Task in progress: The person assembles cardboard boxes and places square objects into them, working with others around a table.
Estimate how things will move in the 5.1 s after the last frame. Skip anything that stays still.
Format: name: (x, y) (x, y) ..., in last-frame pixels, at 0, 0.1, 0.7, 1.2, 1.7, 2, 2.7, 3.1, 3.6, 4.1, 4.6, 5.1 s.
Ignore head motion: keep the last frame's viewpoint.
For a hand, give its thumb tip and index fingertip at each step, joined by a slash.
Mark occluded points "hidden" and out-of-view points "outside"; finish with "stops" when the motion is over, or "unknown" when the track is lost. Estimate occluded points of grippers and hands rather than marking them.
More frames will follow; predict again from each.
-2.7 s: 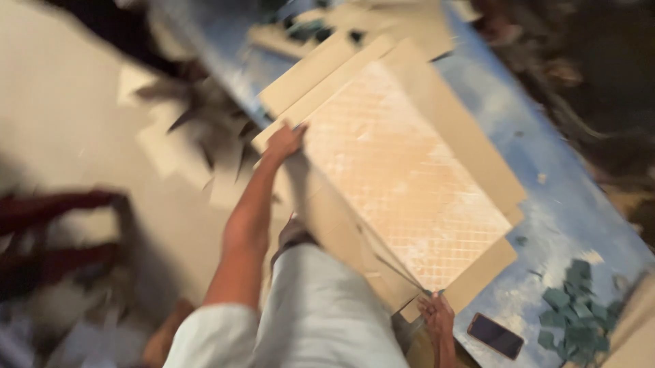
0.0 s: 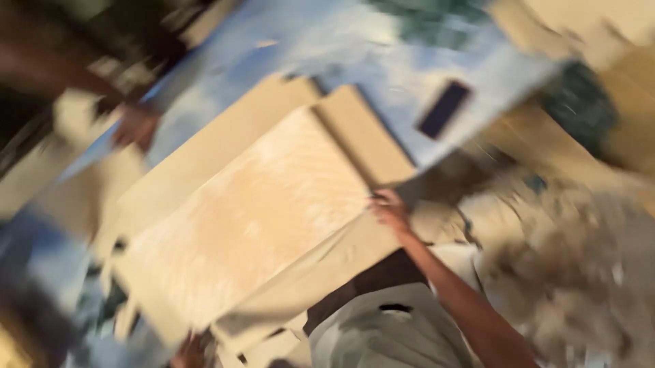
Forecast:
stack of orange grid-backed tiles: (251, 215) (254, 214) (206, 253) (216, 256) (210, 258) (211, 260) (214, 257) (211, 258) (211, 258) (210, 257) (213, 255) (193, 259)
right hand: (371, 204)/(373, 195) (381, 200)/(383, 193) (363, 189)/(373, 177) (373, 184)/(380, 179) (373, 188)/(382, 179) (374, 190)/(385, 180) (376, 186)/(387, 177) (375, 187)/(385, 178) (375, 185)/(383, 178) (374, 182)/(383, 176) (377, 180)/(384, 174) (386, 185)/(389, 175)

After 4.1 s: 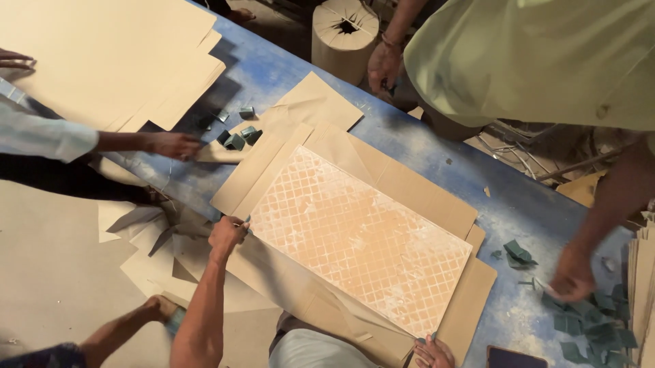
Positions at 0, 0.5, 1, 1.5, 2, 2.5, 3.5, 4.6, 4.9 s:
cardboard box with yellow outside: (356, 243) (356, 243) (356, 243) (370, 236) (367, 250) (368, 245) (360, 233) (374, 258) (381, 256)
stack of orange grid-backed tiles: (360, 241) (360, 242) (366, 234) (371, 241) (371, 241) (370, 242) (359, 234) (381, 259) (387, 261)
left hand: (248, 224)/(245, 226) (250, 223)/(247, 225) (266, 215)/(249, 206) (268, 220)/(256, 212) (263, 229)/(261, 217) (283, 228)/(282, 212) (276, 225)/(259, 230) (318, 311)/(335, 288) (321, 309)/(337, 292)
right hand: (428, 334)/(428, 335) (430, 335)/(429, 336) (444, 351)/(445, 347) (458, 361)/(455, 360) (441, 354)/(452, 341) (441, 338)/(440, 331) (441, 341)/(430, 349) (449, 363)/(441, 362) (421, 364)/(432, 365)

